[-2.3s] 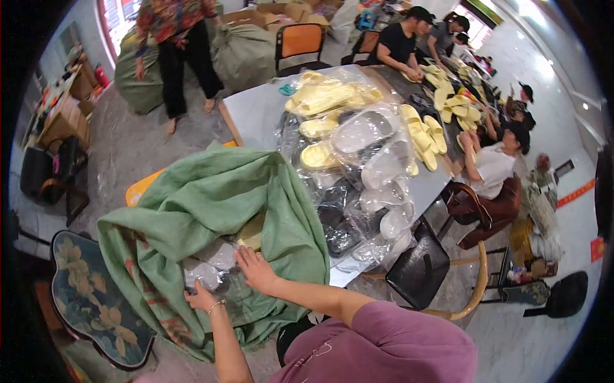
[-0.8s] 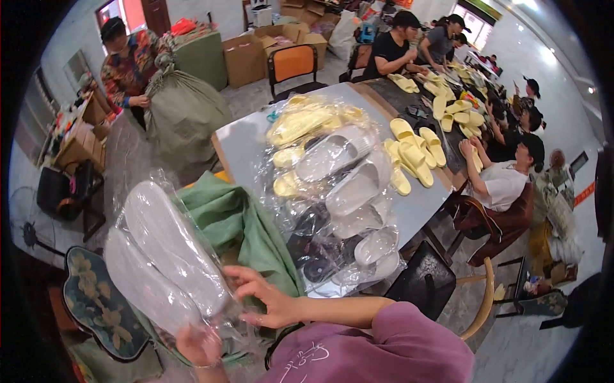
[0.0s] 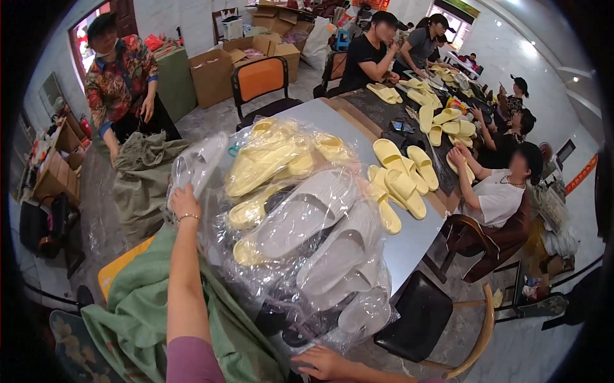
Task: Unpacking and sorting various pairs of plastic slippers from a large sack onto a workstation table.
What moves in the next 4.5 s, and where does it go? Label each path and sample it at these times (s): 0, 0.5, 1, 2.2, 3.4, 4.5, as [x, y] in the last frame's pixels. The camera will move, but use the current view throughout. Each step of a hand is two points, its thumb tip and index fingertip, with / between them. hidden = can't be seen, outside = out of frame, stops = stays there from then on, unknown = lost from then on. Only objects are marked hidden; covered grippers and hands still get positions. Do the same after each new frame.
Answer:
green woven sack with red lettering: [158, 311] [158, 311] [167, 341] [156, 353] [196, 342] [192, 336]
bagged pair of light grey slippers: [197, 170] [193, 207] stops
bunch of bagged grey and yellow slippers: hidden hidden [203, 344] [215, 335] [224, 255] [302, 161]
left hand: [193, 200]/[190, 187] [188, 218]/[183, 205] [157, 350]/[151, 340] [146, 340]/[155, 338] [102, 278]/[116, 271] [112, 295]/[123, 290]
right hand: [302, 370]/[295, 360] [292, 378]/[282, 368] [211, 363]/[197, 345] [168, 313]/[164, 297] [126, 271]/[136, 232] [312, 197]/[277, 176]

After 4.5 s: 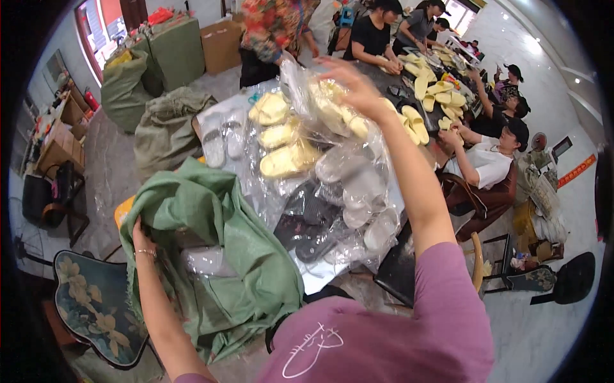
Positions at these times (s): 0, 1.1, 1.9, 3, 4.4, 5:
green woven sack with red lettering: [211, 254] [209, 257] [180, 257] [193, 255] stops
bunch of bagged yellow and grey slippers: [207, 260] [207, 260] [207, 260] [210, 260] [297, 78] [305, 109]
left hand: [137, 212]/[146, 212] [141, 216]/[149, 217] [117, 204]/[101, 198] [185, 283]/[191, 281] [194, 286]/[189, 272] [177, 306]/[165, 302]
right hand: [342, 98]/[322, 81] [396, 206]/[402, 204] [199, 286]/[188, 273] [184, 236]/[188, 226] [319, 116]/[313, 103] [339, 139]/[314, 114]

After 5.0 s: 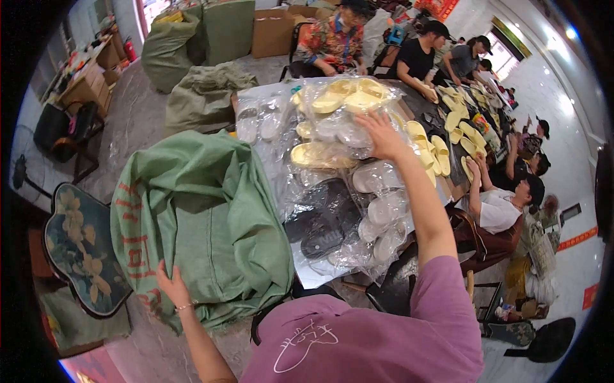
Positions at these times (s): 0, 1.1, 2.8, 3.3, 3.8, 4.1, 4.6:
green woven sack with red lettering: [201, 225] [201, 231] [209, 230] [220, 262] [252, 272] [307, 294] [333, 337]
bunch of bagged yellow and grey slippers: [347, 113] [337, 113] [322, 96] stops
left hand: [173, 269]/[162, 262] [172, 292]/[163, 288] [220, 289]/[209, 271] [163, 330]/[161, 324] [312, 360]/[304, 350] outside outside
right hand: [373, 149]/[356, 119] [320, 79]/[321, 79] [242, 251]/[242, 233] [263, 337]/[243, 338] [292, 341]/[290, 329] [323, 361]/[321, 352] outside/[364, 375]

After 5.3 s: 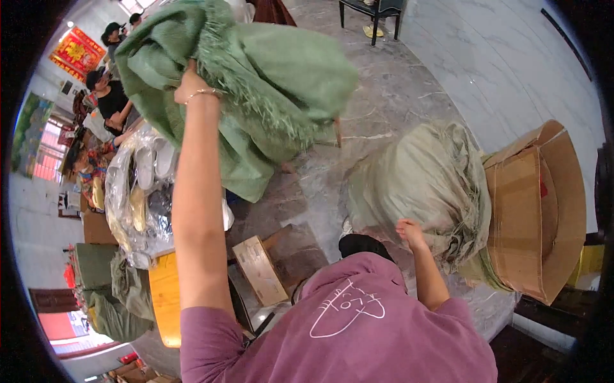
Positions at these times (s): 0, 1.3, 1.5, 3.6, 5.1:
green woven sack with red lettering: [230, 86] outside outside outside outside
left hand: [185, 62]/[185, 75] outside outside/[361, 5] [285, 10]/[283, 9] outside
right hand: [398, 221]/[396, 218] [368, 46]/[360, 50] [372, 47]/[371, 44] outside outside

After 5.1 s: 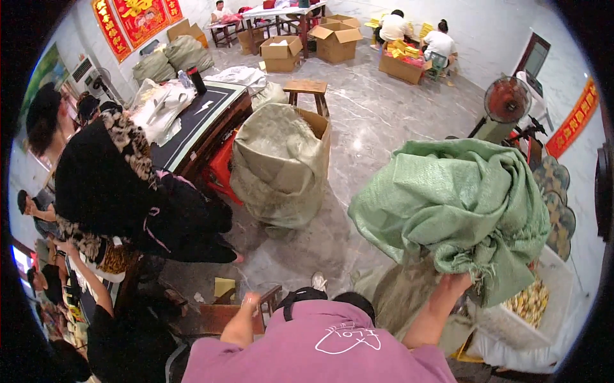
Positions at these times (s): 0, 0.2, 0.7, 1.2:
green woven sack with red lettering: [456, 211] [452, 174] [430, 105] [379, 58]
left hand: [265, 296]/[264, 295] [300, 212]/[299, 210] [314, 186]/[313, 188] [321, 180]/[322, 184]
right hand: [483, 257]/[482, 240] [483, 206]/[480, 201] [458, 101]/[455, 104] [404, 48]/[401, 51]

